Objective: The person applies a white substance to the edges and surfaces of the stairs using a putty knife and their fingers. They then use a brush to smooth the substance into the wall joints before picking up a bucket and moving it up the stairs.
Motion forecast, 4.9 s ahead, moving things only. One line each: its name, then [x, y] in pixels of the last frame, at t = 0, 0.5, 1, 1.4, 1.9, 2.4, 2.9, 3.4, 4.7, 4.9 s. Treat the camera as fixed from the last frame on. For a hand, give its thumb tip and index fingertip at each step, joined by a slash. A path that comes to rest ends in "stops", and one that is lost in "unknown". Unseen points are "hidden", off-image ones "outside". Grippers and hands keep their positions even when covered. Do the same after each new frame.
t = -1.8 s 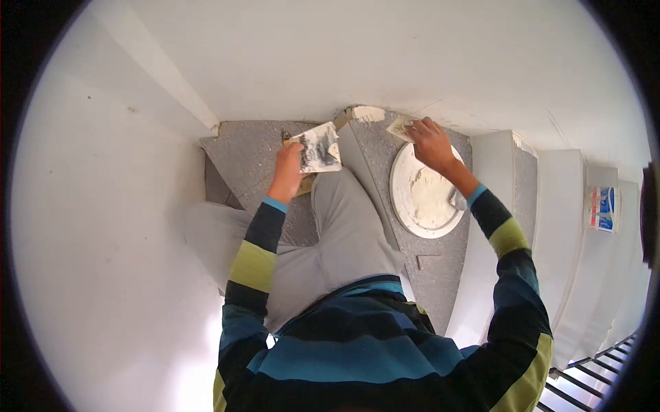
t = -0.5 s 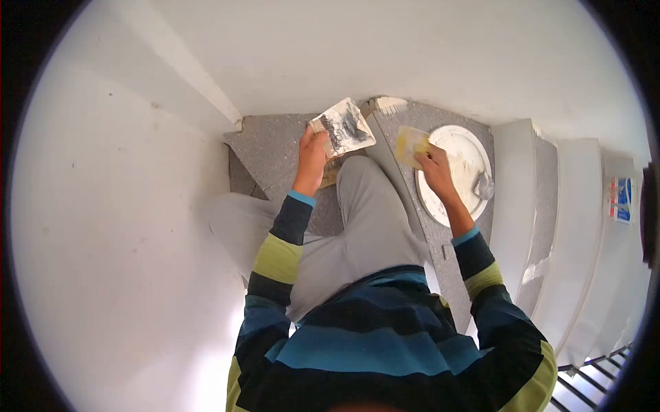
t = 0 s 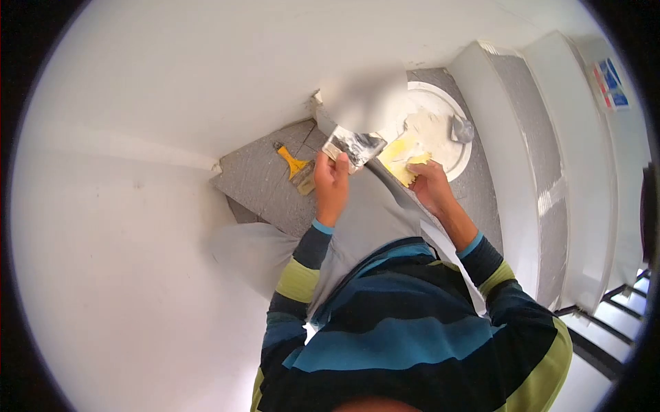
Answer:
wide metal putty scraper: [354, 147] [370, 144] [381, 151] [379, 150] [384, 151] [394, 158] stops
yellow notched spreader: [404, 160] [443, 158] [439, 159] [446, 160] [460, 166] [434, 120] [459, 142] [418, 117] [470, 159] [472, 160]
triangular gray tile piece: [440, 207] [440, 207] [440, 207] [440, 207] [440, 207] [444, 201] [449, 194] [433, 175] [411, 148] [415, 145]
left hand: [344, 154]/[343, 146] [362, 146]/[361, 142] [368, 148]/[366, 147] [376, 147]/[374, 147] [395, 152]/[373, 133] [449, 219]/[449, 202] [445, 205]/[446, 199] [438, 189]/[425, 173] [402, 143]/[405, 135] [407, 145]/[411, 134]
right hand: [411, 161]/[406, 153] [448, 158]/[446, 153] [442, 162]/[439, 156] [451, 163]/[447, 156] [464, 169]/[460, 163] [443, 127]/[440, 120] [465, 146]/[460, 140] [432, 119]/[419, 115] [474, 167]/[475, 155] [476, 168]/[478, 155]

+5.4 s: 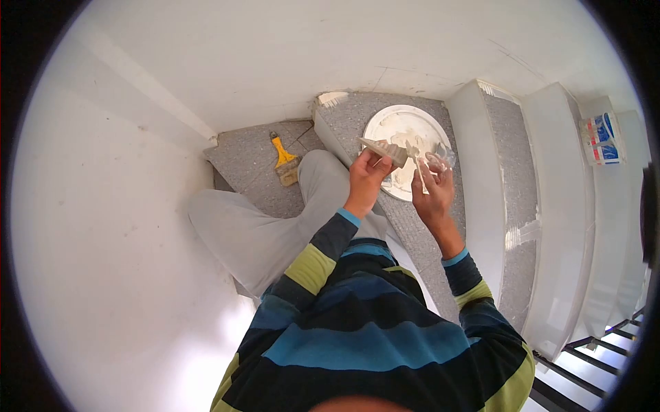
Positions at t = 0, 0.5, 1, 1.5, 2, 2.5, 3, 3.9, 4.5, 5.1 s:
yellow notched spreader: [421, 173] [414, 175] [434, 167] [435, 159] [430, 163] [438, 160] [427, 174] [441, 167] [434, 181] [424, 186]
triangular gray tile piece: [387, 151] [388, 150] [391, 150] [397, 158] [394, 149] [380, 146] [388, 160] [386, 163] [394, 186] [387, 185]
left hand: [388, 154]/[387, 139] [397, 159]/[388, 140] [396, 158]/[391, 137] [404, 167]/[402, 144] [404, 157]/[395, 139] [392, 151]/[384, 137] [401, 163]/[389, 148] [393, 173]/[387, 151] [386, 173]/[402, 175] [383, 173]/[392, 181]
right hand: [418, 173]/[418, 155] [416, 176]/[411, 159] [436, 176]/[431, 155] [446, 166]/[438, 153] [434, 174]/[426, 154] [442, 171]/[437, 158] [434, 175]/[430, 161] [452, 171]/[442, 156] [444, 186]/[434, 178] [444, 196]/[422, 190]

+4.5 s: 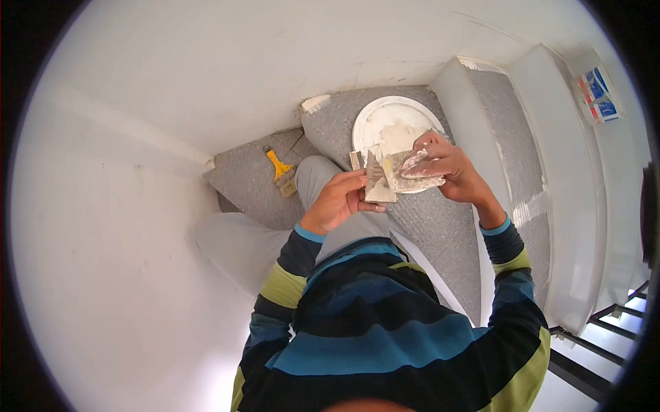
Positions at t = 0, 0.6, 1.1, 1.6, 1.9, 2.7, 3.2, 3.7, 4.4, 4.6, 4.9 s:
yellow notched spreader: [410, 171] [403, 178] [405, 173] [395, 176] [392, 173] [417, 176] hidden hidden hidden hidden hidden
triangular gray tile piece: [377, 182] [369, 183] [358, 178] [356, 174] [357, 176] [354, 166] [353, 165] [318, 104] [309, 107] stops
left hand: [361, 172]/[381, 170] [358, 173]/[372, 179] [344, 168]/[357, 173] [341, 166]/[356, 172] [344, 166]/[356, 175] [336, 164]/[349, 163] [336, 163]/[355, 164] [295, 123]/[297, 123] [299, 111]/[300, 112] stops
right hand: [424, 174]/[408, 169] [428, 185]/[399, 183] [418, 181]/[402, 172] [409, 182]/[391, 172] [408, 179]/[389, 170] [422, 156]/[426, 142] [359, 143]/[352, 139] [334, 95]/[333, 97] [320, 95]/[322, 96] [321, 96]/[324, 97] [326, 104]/[325, 98]

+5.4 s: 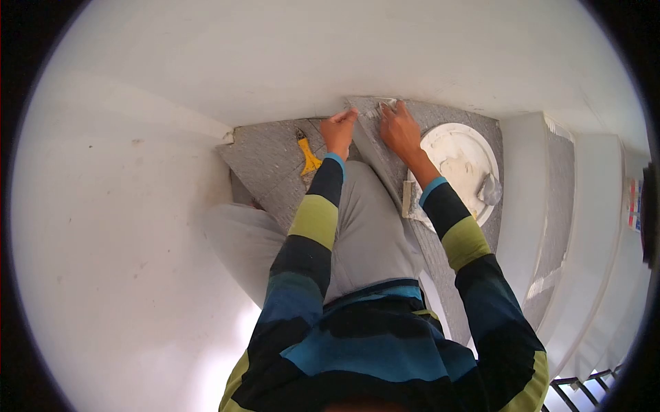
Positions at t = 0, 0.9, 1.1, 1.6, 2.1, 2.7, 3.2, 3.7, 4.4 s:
left hand: [356, 108]/[354, 111] [356, 109]/[356, 112] [356, 108]/[356, 111] [359, 106]/[354, 114] [359, 105]/[353, 113] [357, 105]/[351, 116] [367, 113]/[352, 100] [377, 126]/[370, 101] [325, 163]/[297, 159]
right hand: [385, 117]/[382, 101] [389, 116]/[381, 101] [388, 116]/[382, 101] [391, 117]/[386, 97] [390, 120]/[384, 99] [389, 116]/[379, 98] [390, 121]/[383, 100] [385, 123]/[381, 98] [354, 221]/[349, 210]

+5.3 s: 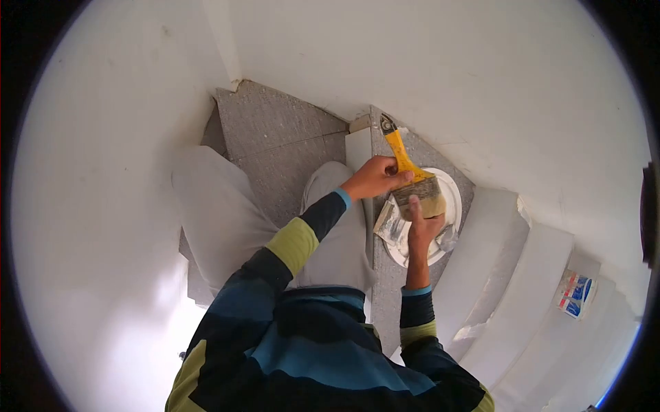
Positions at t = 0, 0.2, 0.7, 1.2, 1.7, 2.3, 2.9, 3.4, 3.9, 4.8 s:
yellow-handled paintbrush: [409, 172] [425, 170] [417, 165] [416, 164] [423, 170] stops
left hand: [407, 170]/[404, 167] [391, 151]/[386, 129] [387, 144]/[386, 119] [385, 142]/[384, 118] [391, 146]/[390, 124] [386, 139]/[390, 120] [383, 139]/[390, 120] [383, 139]/[390, 120] [383, 141]/[390, 120] [379, 143]/[391, 122]
right hand: [412, 195]/[425, 188] [426, 187]/[443, 182] [418, 182]/[432, 176] [417, 179]/[429, 173] [422, 184]/[434, 179] [424, 184]/[435, 179] [424, 183]/[432, 173] stops

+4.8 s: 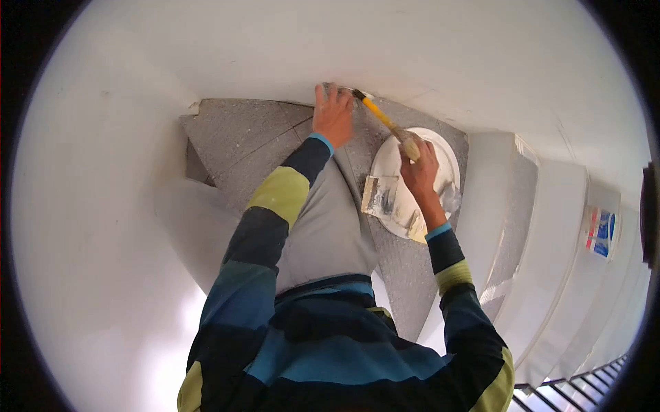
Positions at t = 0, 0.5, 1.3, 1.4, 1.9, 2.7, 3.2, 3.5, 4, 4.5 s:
yellow-handled paintbrush: [396, 131] [389, 125] [382, 126] [388, 127] [389, 126] [409, 125] [397, 122] [401, 119] [394, 112] [374, 91]
left hand: [343, 119]/[348, 94] [324, 92]/[321, 99] [329, 93]/[321, 97] [329, 91]/[321, 95] [332, 92]/[321, 98] [336, 104]/[325, 90] [381, 140]/[376, 125] [376, 128]/[375, 113] [372, 123]/[369, 106] [347, 108]/[344, 90]
right hand: [403, 145]/[410, 133] [396, 142]/[406, 131] [390, 143]/[399, 131] [392, 143]/[400, 132] [393, 143]/[401, 130] [415, 146]/[426, 135] [416, 138]/[462, 104] [386, 121]/[462, 111] [386, 110]/[439, 94] [369, 89]/[418, 77]

